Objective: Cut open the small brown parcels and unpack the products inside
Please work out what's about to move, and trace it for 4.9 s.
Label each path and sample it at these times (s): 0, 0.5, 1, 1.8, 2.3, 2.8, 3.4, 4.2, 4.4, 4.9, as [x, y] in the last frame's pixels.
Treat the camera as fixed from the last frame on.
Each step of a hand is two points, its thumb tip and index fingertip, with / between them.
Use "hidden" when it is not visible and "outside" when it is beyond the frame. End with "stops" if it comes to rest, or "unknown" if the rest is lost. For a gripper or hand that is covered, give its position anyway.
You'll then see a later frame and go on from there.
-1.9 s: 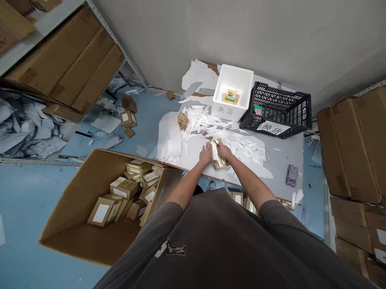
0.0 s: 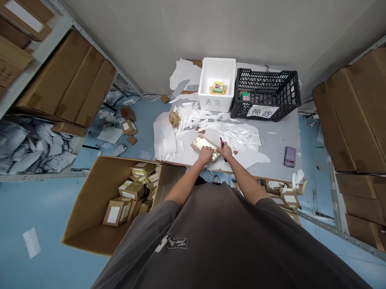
small brown taped parcel: [205, 149] [204, 152] [204, 151] [204, 151] [205, 153] [203, 153] [204, 151] [197, 156] stops
red and black utility knife: [224, 149] [227, 162] [229, 168] [225, 162] [227, 157] [221, 160] [219, 161] [216, 155] [215, 158] [219, 159]
left hand: [211, 158]/[214, 151] [209, 163]/[212, 153] [210, 164]/[212, 150] [211, 154]/[210, 143] [211, 153]/[210, 146] [208, 152]/[205, 145] [200, 161]/[207, 156] [201, 167]/[202, 157] [202, 167]/[203, 157] [202, 166]/[206, 158]
right hand: [217, 149]/[221, 146] [221, 157]/[221, 160] [219, 162]/[221, 165] [222, 161]/[221, 160] [229, 156]/[230, 155] [212, 154]/[218, 153] [211, 160]/[218, 157] [209, 157]/[215, 151] [207, 158]/[213, 154] [213, 154]/[216, 156]

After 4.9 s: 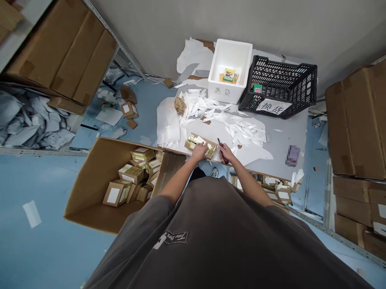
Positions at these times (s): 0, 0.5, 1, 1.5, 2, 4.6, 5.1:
red and black utility knife: [223, 152] [224, 160] [225, 166] [221, 157] [222, 157] hidden [245, 157]
left hand: [204, 158]/[209, 150] [204, 158]/[209, 148] [205, 152]/[209, 142] [206, 152]/[207, 138] [207, 148]/[207, 139] [202, 146]/[204, 139] [196, 147]/[196, 139]
right hand: [217, 146]/[220, 148] [214, 157]/[219, 158] [216, 159]/[221, 163] [219, 155]/[217, 155] [219, 157]/[218, 154] unknown

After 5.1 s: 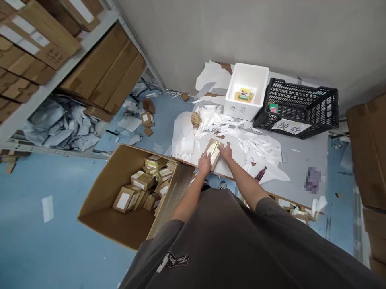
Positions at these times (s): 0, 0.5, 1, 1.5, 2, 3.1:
left hand: [209, 160]/[210, 152] [206, 159]/[209, 154] [214, 167]/[212, 166] [214, 170]/[213, 165] [212, 163]/[213, 159] [214, 168]/[213, 156]
right hand: [219, 147]/[228, 143] [217, 155]/[225, 147] [225, 158]/[226, 159] [214, 154]/[213, 155] [221, 153]/[217, 149] [215, 147]/[213, 145]

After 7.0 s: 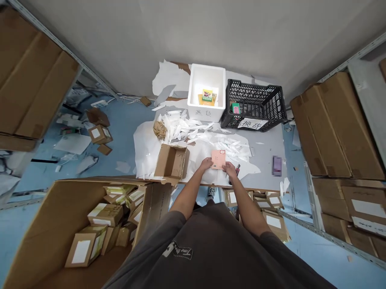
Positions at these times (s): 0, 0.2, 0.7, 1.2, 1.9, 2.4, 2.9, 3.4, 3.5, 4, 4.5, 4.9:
flat pink product packet: [218, 159] [220, 148] [218, 125] [217, 122] [211, 117] [207, 119] [212, 108] [212, 101] stops
white foam wrapping sheet: [206, 154] [206, 154] [206, 154] [206, 154] [206, 154] [206, 154] [206, 154] [206, 154] [206, 154] [205, 163] [207, 164] [195, 173]
left hand: [215, 163]/[214, 159] [213, 156]/[212, 150] [210, 140]/[207, 130] [213, 138]/[209, 124] [218, 134]/[212, 118] [190, 129]/[191, 116] [202, 105]/[201, 98] [207, 110]/[201, 104] [209, 123]/[204, 117] [207, 179]/[209, 168] [202, 175]/[206, 173] [192, 177]/[192, 167]

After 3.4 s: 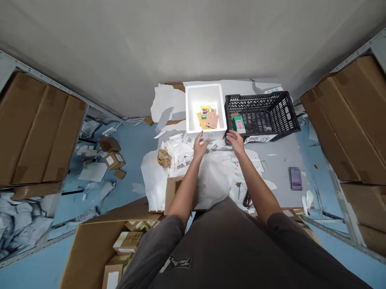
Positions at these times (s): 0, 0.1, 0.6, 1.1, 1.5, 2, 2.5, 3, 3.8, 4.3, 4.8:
small brown taped parcel: [176, 193] [176, 193] [176, 193] [176, 193] [176, 193] [189, 193] [202, 194] [326, 238] outside hidden hidden
white foam wrapping sheet: [214, 181] [214, 181] [216, 184] [217, 187] [207, 205] [190, 189] [201, 195] [324, 241] outside hidden hidden
left hand: [210, 138]/[202, 131] [213, 150]/[207, 143] [220, 204]/[220, 191] [214, 202]/[218, 199] [204, 216]/[202, 203] [186, 217]/[186, 210] [196, 214]/[197, 213] [301, 252]/[298, 249] outside [262, 239]/[267, 227] outside/[137, 288]
right hand: [226, 136]/[228, 131] [228, 146]/[229, 140] [230, 190]/[231, 183] [226, 201]/[226, 188] [207, 207]/[207, 202] [190, 209]/[191, 201] [209, 215]/[209, 204] [312, 265]/[316, 259] outside [306, 252]/[305, 237] [166, 276]/[156, 265]

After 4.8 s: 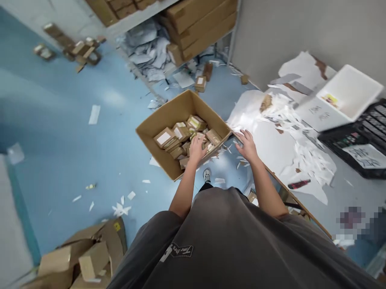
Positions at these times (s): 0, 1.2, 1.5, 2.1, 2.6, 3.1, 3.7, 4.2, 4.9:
small brown parcel with white label: hidden [167, 138] [169, 139] [173, 143] [229, 133] [274, 154] [278, 142] [278, 145] [281, 140]
left hand: [207, 148]/[205, 136] [170, 143]/[160, 135] [171, 143]/[161, 134] [173, 152]/[166, 138] [218, 141]/[229, 124] [261, 156]/[276, 145] [263, 151]/[268, 134] [265, 154]/[275, 145] [281, 136]/[280, 126]
right hand: [236, 144]/[235, 134] [174, 142]/[163, 132] [175, 143]/[165, 132] [185, 147]/[169, 135] [233, 148]/[234, 126] [268, 165]/[279, 149] unknown

